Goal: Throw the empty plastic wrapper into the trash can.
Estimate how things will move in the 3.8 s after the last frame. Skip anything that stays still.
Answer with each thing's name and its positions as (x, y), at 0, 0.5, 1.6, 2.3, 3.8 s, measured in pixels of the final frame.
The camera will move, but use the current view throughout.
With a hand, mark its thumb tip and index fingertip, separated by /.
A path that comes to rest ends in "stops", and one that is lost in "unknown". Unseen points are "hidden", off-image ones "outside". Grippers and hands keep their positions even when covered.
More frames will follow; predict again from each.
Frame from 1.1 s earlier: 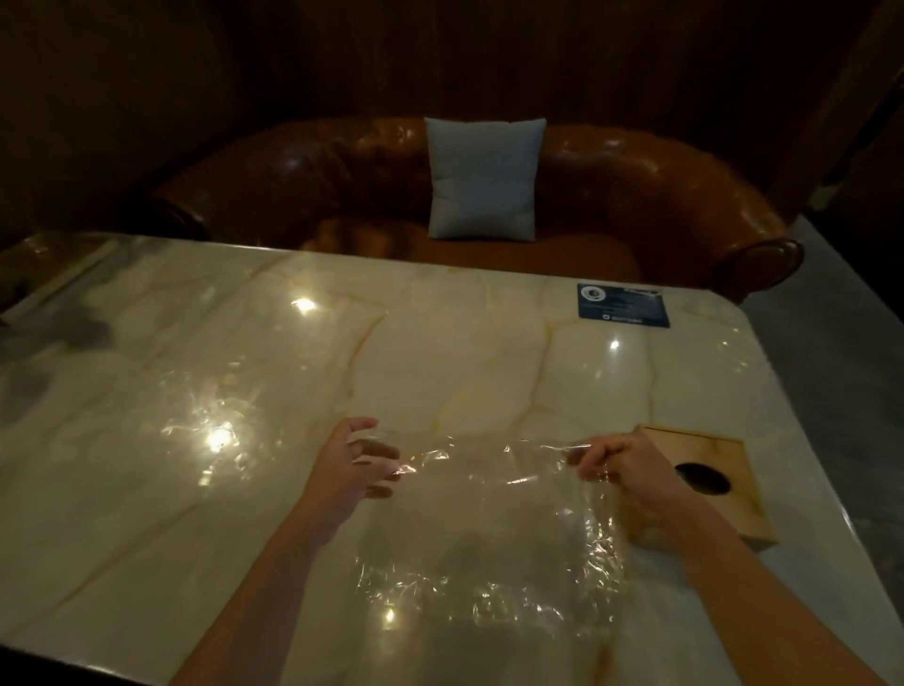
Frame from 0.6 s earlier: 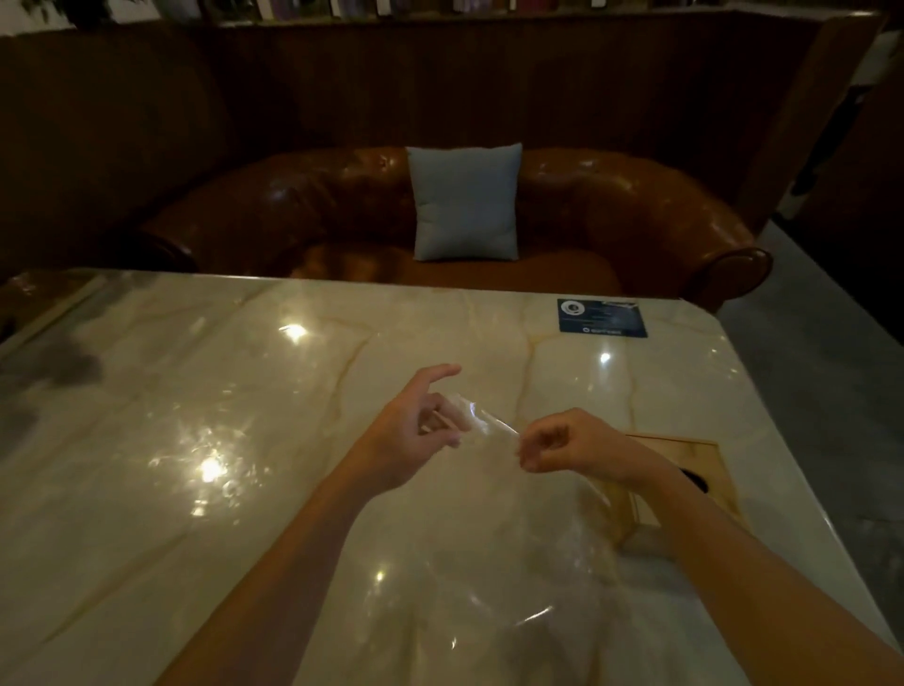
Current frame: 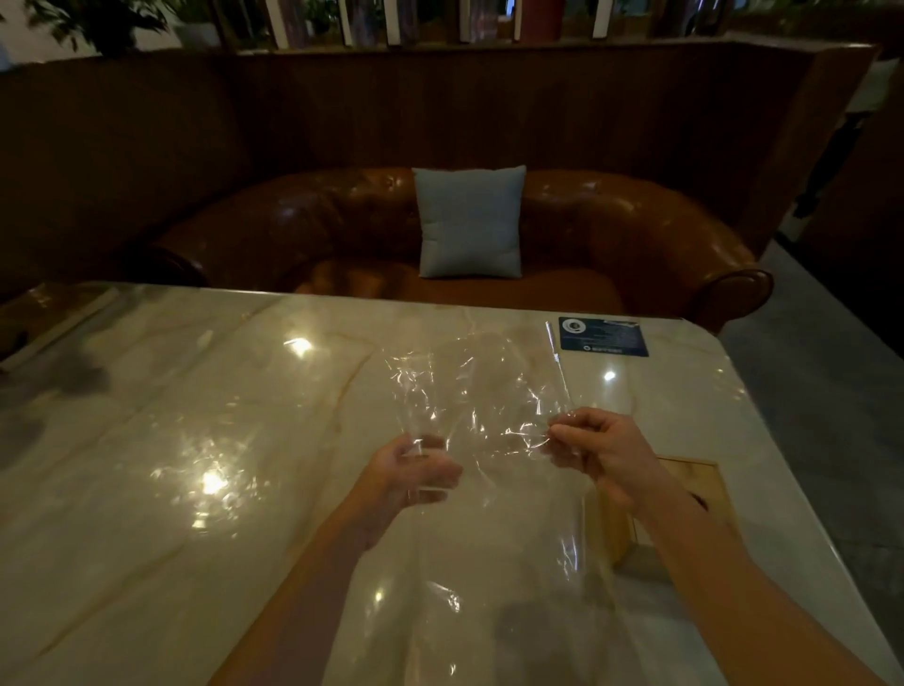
clear plastic wrapper: (492, 464) (489, 461) (495, 525) (465, 490) outside
left hand: (453, 461)/(447, 446) (434, 466)/(432, 458) (412, 467)/(410, 454) (437, 480)/(436, 473) outside
right hand: (551, 434)/(548, 427) (550, 458)/(548, 457) (523, 475)/(505, 414) (502, 478)/(507, 452) outside

